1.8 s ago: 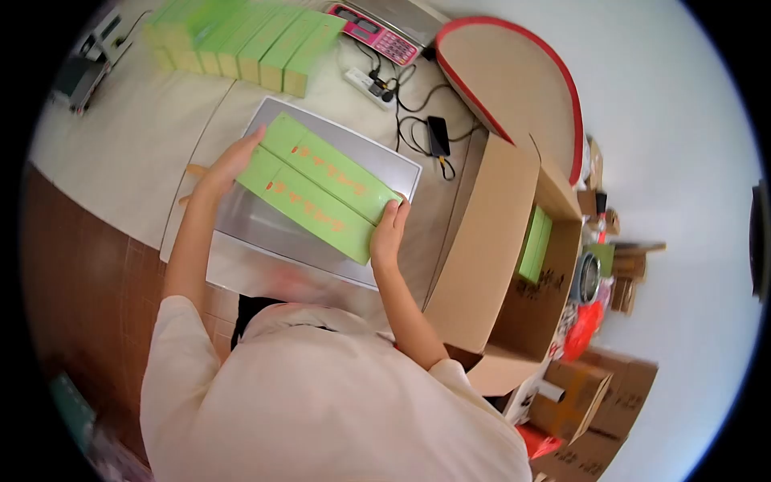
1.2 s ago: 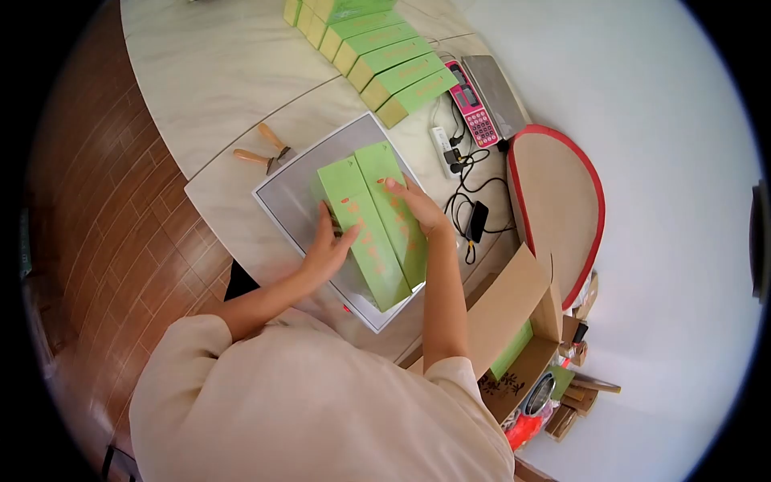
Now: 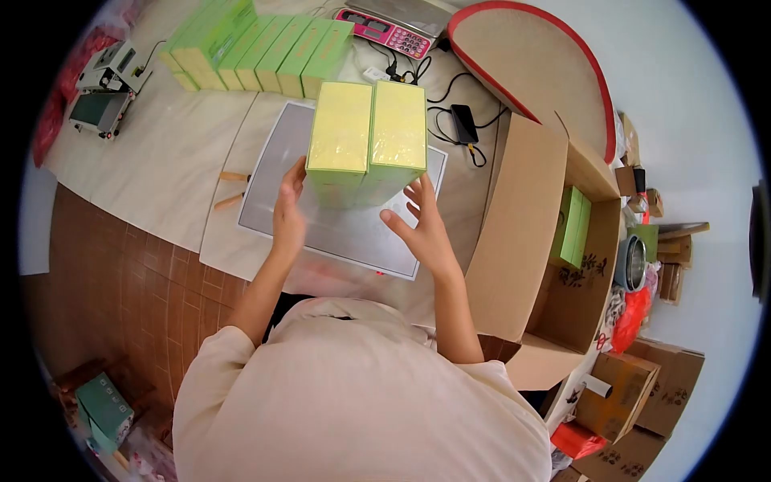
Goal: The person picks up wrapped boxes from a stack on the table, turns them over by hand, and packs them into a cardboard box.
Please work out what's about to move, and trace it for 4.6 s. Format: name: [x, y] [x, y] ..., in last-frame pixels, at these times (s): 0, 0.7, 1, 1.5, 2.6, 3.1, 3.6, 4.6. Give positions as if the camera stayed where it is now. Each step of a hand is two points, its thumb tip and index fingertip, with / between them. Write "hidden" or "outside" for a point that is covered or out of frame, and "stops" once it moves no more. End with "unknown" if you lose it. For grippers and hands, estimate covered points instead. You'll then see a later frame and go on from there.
green wrapped tea box: [339, 142] [339, 142] [339, 142] [339, 142] [345, 200] [345, 277] [255, 278] [190, 233]
green wrapped tea box: [396, 140] [396, 140] [396, 140] [396, 140] [403, 200] [397, 281] [381, 283] [316, 227]
left hand: [280, 181]/[299, 161] [284, 185]/[298, 174] [284, 182]/[298, 173] [276, 170]/[296, 163] [335, 163]/[333, 157] [311, 226]/[342, 230] [245, 235]/[281, 222] [168, 217]/[199, 198]
right hand: [381, 215]/[423, 166] [408, 218]/[427, 187] [408, 218]/[426, 190] [409, 203]/[420, 179] [409, 166]/[394, 167] [397, 249]/[379, 246] [418, 262]/[396, 248] [323, 211]/[326, 167]

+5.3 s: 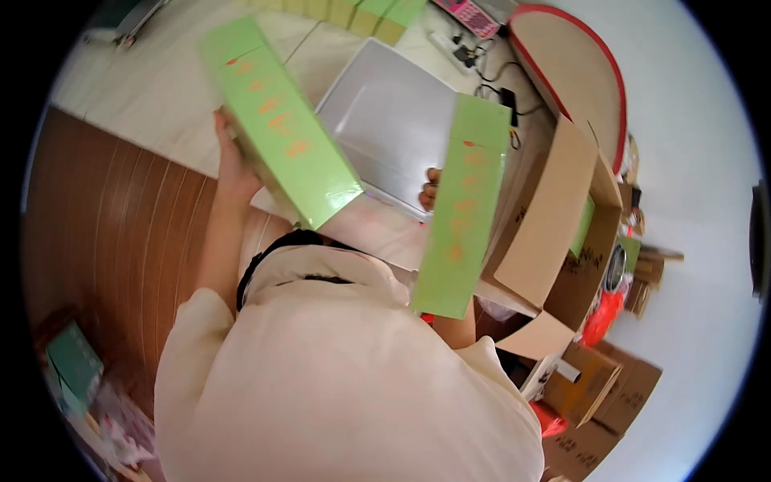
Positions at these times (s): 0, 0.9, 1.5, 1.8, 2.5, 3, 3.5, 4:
green wrapped tea box: [279, 127] [449, 193] [423, 185] [409, 140] [311, 183] [308, 223] [312, 216] [313, 216]
green wrapped tea box: [463, 207] [541, 309] [538, 290] [530, 297] [499, 184] [333, 79] [274, 87] [289, 95]
left hand: [215, 112]/[265, 103] [438, 229]/[489, 193] [408, 227]/[457, 209] [399, 180]/[442, 150] [307, 206]/[306, 149] [330, 246]/[339, 205] [339, 239]/[348, 203] [339, 242]/[347, 205]
right hand: [466, 182]/[452, 172] [547, 271]/[539, 250] [546, 261]/[542, 247] [545, 260]/[539, 245] [507, 167]/[495, 154] [327, 66]/[358, 22] [243, 97]/[241, 56] [266, 97]/[265, 56]

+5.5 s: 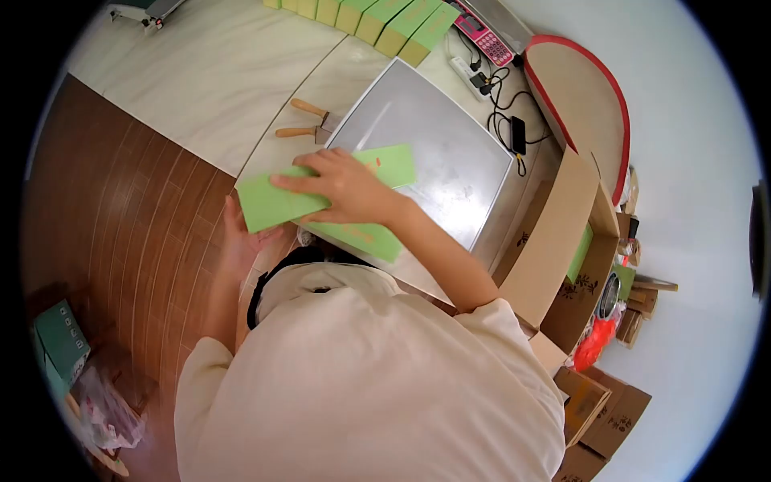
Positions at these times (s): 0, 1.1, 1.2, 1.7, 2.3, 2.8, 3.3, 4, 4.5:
green wrapped tea box: [326, 187] [340, 151] [342, 128] [408, 154] [451, 188] [422, 173] [440, 118] [431, 171] [427, 207]
left hand: [231, 196]/[264, 192] [258, 154]/[259, 151] [244, 151]/[247, 144] [378, 121]/[375, 118] [456, 170]/[418, 131] [293, 158]/[288, 143] [286, 194]/[285, 182] [293, 212]/[297, 200] [412, 190]/[391, 167]
right hand: [310, 222]/[276, 182] [368, 173]/[370, 124] [377, 163]/[390, 114] [395, 165]/[378, 163] [477, 199]/[440, 185] [422, 210]/[427, 160] [431, 139]/[440, 100] [426, 200]/[437, 153] [470, 198]/[437, 196]

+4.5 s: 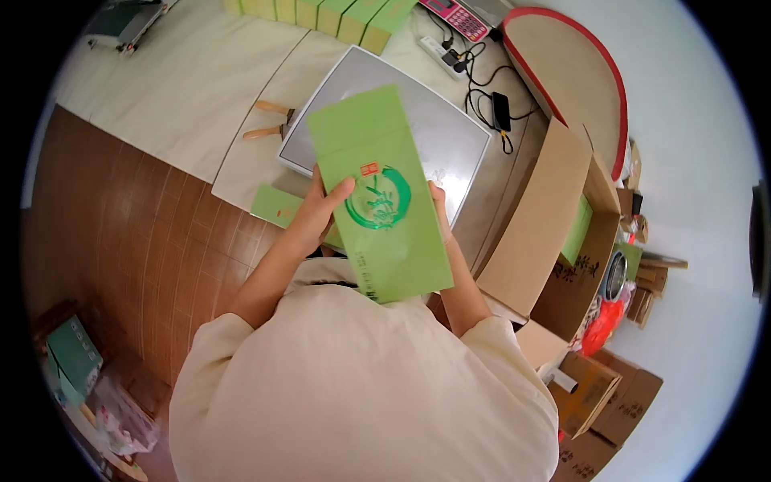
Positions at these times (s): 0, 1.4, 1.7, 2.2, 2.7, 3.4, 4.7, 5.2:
green wrapped tea box: [379, 195] [413, 97] [409, 109] [428, 193] [369, 109] [437, 204] [608, 245] [569, 216]
left hand: [350, 179]/[338, 158] [285, 208]/[270, 194] [291, 200]/[275, 182] [395, 177]/[391, 147] [322, 90]/[316, 78] [338, 159]/[338, 142] [509, 244]/[510, 229] [455, 239]/[454, 231]
right hand: [429, 181]/[398, 182] [399, 112]/[409, 75] [392, 122]/[406, 85] [410, 214]/[420, 167] [354, 130]/[361, 86] [449, 209]/[457, 179] [608, 256]/[619, 258] [562, 216]/[574, 216]

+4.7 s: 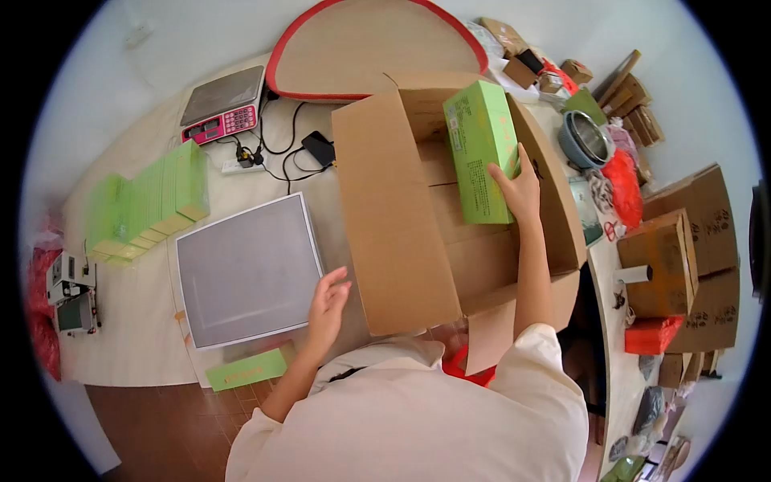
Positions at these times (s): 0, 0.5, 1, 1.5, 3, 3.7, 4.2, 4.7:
green wrapped tea box: [247, 370] [247, 370] [247, 370] [239, 375] [227, 262] [230, 273] [269, 337] [253, 323]
green wrapped tea box: [484, 153] [455, 158] hidden hidden hidden hidden hidden hidden
left hand: [345, 288]/[342, 270] [316, 317]/[317, 309] [287, 333]/[292, 328] [229, 405]/[228, 397] [198, 358]/[199, 352] unknown
right hand: [491, 165]/[518, 145] [451, 164]/[460, 151] [405, 137]/[406, 126] [250, 382]/[225, 376] [222, 287]/[201, 256] [229, 300]/[203, 276] [285, 368]/[245, 343] [253, 305]/[242, 318]

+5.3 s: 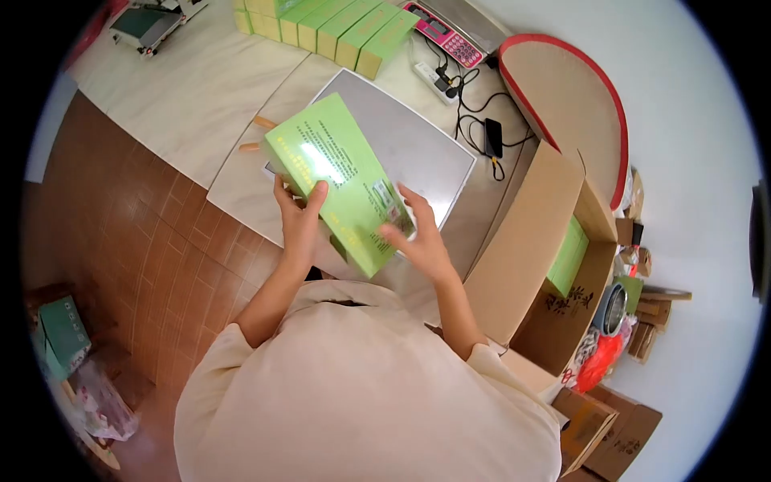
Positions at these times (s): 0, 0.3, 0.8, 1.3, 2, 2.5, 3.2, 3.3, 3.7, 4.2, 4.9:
green wrapped tea box: [337, 183] [355, 181] [378, 156] [385, 117] [369, 244] [415, 219] [520, 288] [512, 282] [445, 222] [403, 207] [360, 134]
left hand: [324, 184]/[288, 174] [343, 187]/[303, 174] [284, 193]/[275, 180] [270, 223]/[273, 212] [283, 202]/[289, 194] [393, 211]/[388, 184] [514, 278]/[516, 241] [496, 272]/[499, 251] [384, 188]/[373, 160] [372, 191]/[369, 165] [287, 158]/[286, 139]
right hand: [390, 220]/[403, 188] [348, 227]/[384, 162] [367, 190]/[379, 143] [371, 134]/[380, 95] [369, 278]/[370, 228] [458, 234]/[435, 218] [554, 317]/[535, 287] [541, 309]/[518, 284] [430, 248]/[473, 207] [381, 230]/[400, 182] [414, 133]/[369, 120]

